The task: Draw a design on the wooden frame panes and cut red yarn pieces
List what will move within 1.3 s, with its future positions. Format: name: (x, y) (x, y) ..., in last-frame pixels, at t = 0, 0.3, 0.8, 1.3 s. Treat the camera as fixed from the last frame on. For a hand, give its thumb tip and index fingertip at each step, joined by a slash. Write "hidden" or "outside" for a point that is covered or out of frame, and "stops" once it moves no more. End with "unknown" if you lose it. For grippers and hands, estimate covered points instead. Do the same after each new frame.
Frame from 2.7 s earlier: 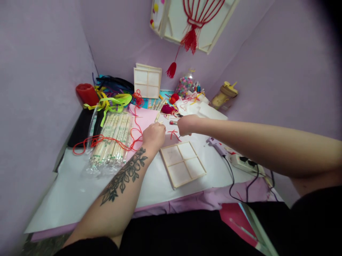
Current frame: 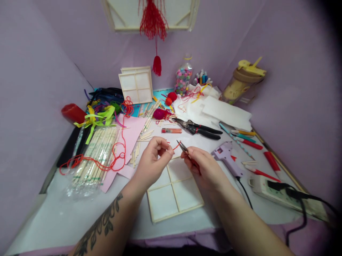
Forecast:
small thread snips: (186, 152) (183, 155) (183, 155) (183, 143)
short red yarn piece: (175, 148) (172, 147) (172, 148) (141, 139)
left hand: (173, 150)/(168, 148) (171, 149)/(166, 148) (172, 150)/(167, 149) (143, 136)/(135, 135)
right hand: (185, 150)/(183, 160) (182, 153)/(179, 163) (183, 153)/(182, 163) (188, 146)/(186, 142)

